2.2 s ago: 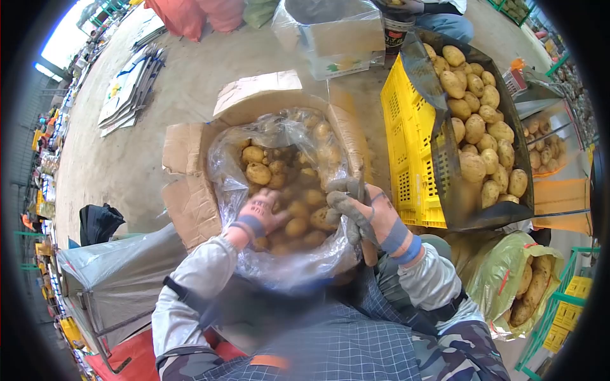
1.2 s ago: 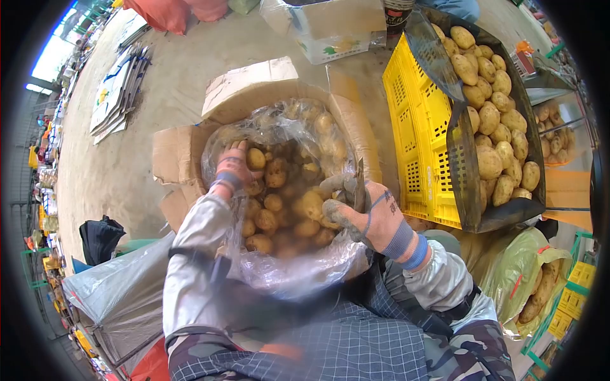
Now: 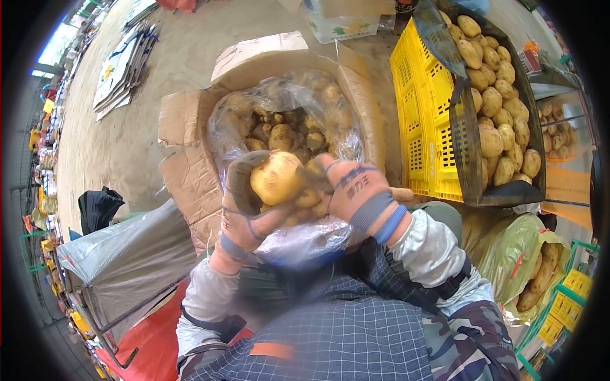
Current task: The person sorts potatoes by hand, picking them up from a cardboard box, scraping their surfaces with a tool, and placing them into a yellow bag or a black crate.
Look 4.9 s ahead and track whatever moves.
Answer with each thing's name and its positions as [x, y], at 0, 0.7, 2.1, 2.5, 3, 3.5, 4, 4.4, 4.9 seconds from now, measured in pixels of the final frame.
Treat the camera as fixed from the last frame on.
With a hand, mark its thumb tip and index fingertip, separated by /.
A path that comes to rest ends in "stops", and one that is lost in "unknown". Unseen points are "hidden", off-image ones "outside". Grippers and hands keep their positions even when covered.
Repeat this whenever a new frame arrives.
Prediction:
wooden-handled knife: [319, 180] [389, 193] [499, 170] [425, 172] [409, 176] [414, 159] [328, 187] [333, 173] [442, 175]
round yellow potato: [276, 177] [286, 174] [531, 148] stops
large oval potato: hidden hidden hidden hidden hidden [321, 182] [282, 187] [264, 187] [302, 178]
left hand: [293, 205]/[266, 158] [271, 184]/[283, 170] [223, 163]/[220, 141] [272, 189]/[262, 180] [313, 208]/[300, 194] [307, 178]/[308, 188] [267, 199]/[295, 193] [280, 211]/[256, 165] [293, 207]/[266, 151]
right hand: [321, 193]/[325, 175] [319, 193]/[323, 174] [533, 151]/[513, 134] [432, 133]/[406, 119] [407, 140]/[388, 127] [384, 153]/[377, 136] [326, 195]/[329, 169] [307, 195]/[293, 171] [318, 186]/[309, 158]

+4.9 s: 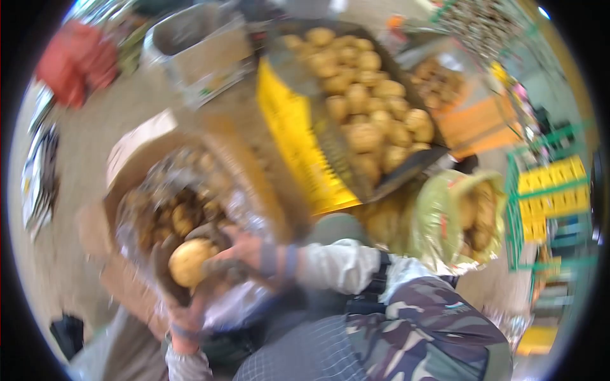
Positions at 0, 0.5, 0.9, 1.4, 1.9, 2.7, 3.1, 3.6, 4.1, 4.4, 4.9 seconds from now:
wooden-handled knife: [312, 201] [386, 166] [310, 196] [208, 236] [209, 240] [225, 245] [232, 255] [229, 260] [223, 244] [247, 204] [252, 191]
large oval potato: [192, 262] [409, 101] [418, 112] [418, 112] [418, 112] [418, 112] [418, 112] [418, 112] hidden hidden hidden
medium yellow potato: hidden hidden [412, 135] [412, 135] [412, 135] [391, 118] [387, 163] [390, 164] hidden hidden hidden
left hand: [205, 282]/[162, 247] [210, 281]/[202, 259] [230, 283]/[224, 262] [228, 286]/[221, 266] [215, 271]/[206, 252] [225, 274]/[221, 259] [229, 286]/[223, 267] [224, 285]/[218, 266] [231, 284]/[232, 268] [218, 256]/[209, 245] [222, 225]/[214, 225]
right hand: [207, 262]/[195, 239] [381, 114]/[380, 107] [316, 150]/[321, 132] [247, 201]/[248, 165] [366, 141]/[373, 126] [385, 126]/[399, 108] [392, 161]/[399, 144] [389, 146]/[386, 137] [216, 223]/[218, 209] [236, 195]/[234, 180] [254, 205]/[251, 187]

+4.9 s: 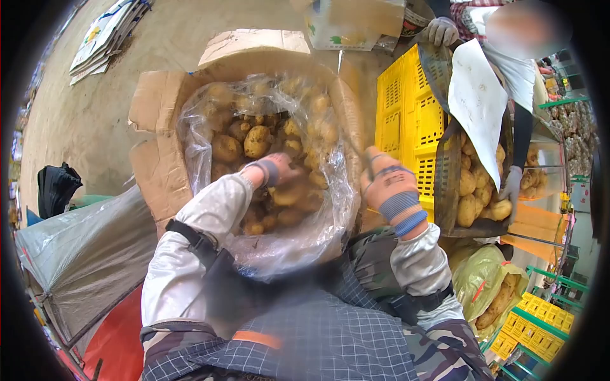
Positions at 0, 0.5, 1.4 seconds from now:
left hand: [300, 172]/[288, 165] [260, 136]/[262, 134] [316, 191]/[318, 187]
right hand: [362, 177]/[367, 159] [459, 209]/[463, 197] [473, 226]/[475, 219]

